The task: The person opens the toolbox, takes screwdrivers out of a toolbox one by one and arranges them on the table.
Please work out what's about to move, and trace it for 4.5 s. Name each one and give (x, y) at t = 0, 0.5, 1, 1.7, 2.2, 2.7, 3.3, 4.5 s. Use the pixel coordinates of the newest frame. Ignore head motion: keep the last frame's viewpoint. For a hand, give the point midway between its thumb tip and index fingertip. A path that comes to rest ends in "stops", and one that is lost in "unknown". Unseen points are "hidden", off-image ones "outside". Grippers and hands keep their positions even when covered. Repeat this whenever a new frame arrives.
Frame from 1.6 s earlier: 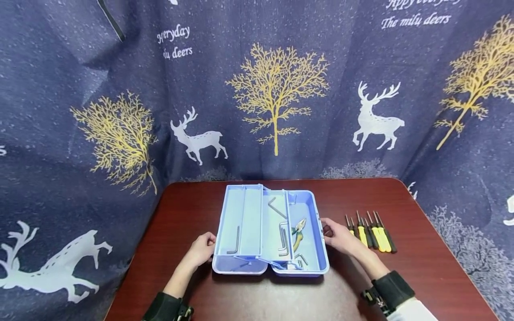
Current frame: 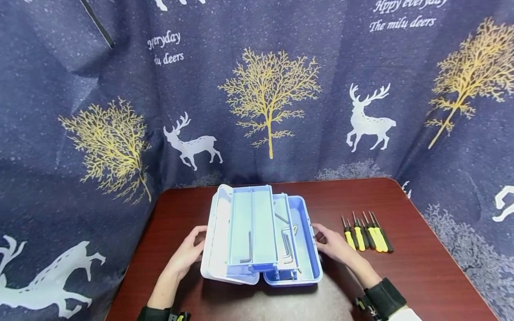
blue toolbox with white lid and pink handle: (264, 237) (264, 237) (263, 238) (269, 237) (272, 237) (274, 238) (277, 239) (280, 241)
left hand: (210, 235) (215, 237) (213, 240) (221, 234) (231, 230) (245, 228) (259, 229) (274, 230)

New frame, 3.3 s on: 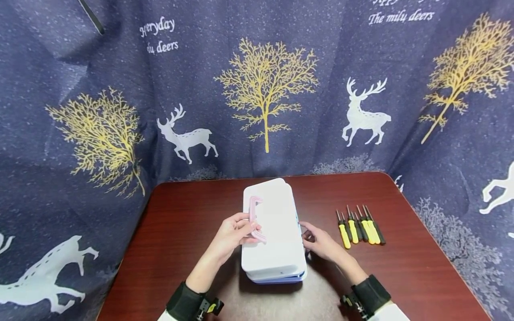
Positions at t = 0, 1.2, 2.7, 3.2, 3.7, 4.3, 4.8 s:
left hand: (256, 223) (270, 225) (288, 243) (287, 244) (286, 245) (273, 243) (252, 270)
right hand: (299, 234) (310, 224) (300, 223) (300, 225) (299, 226) (300, 211) (291, 192)

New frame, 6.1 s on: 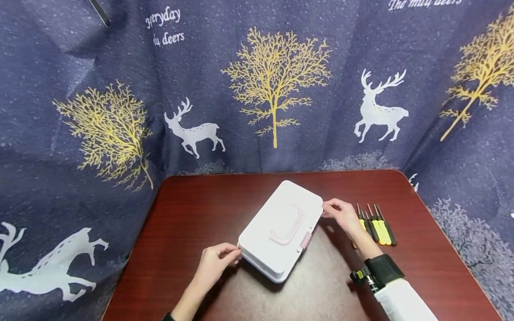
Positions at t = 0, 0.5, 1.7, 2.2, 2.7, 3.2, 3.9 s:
blue toolbox with white lid and pink handle: (281, 230) (281, 227) (284, 229) (283, 231) (283, 230) (281, 215) hidden
left hand: (240, 253) (234, 240) (235, 224) (234, 230) (235, 240) (236, 224) unknown
right hand: (323, 206) (328, 223) (330, 233) (329, 240) (327, 235) (325, 220) unknown

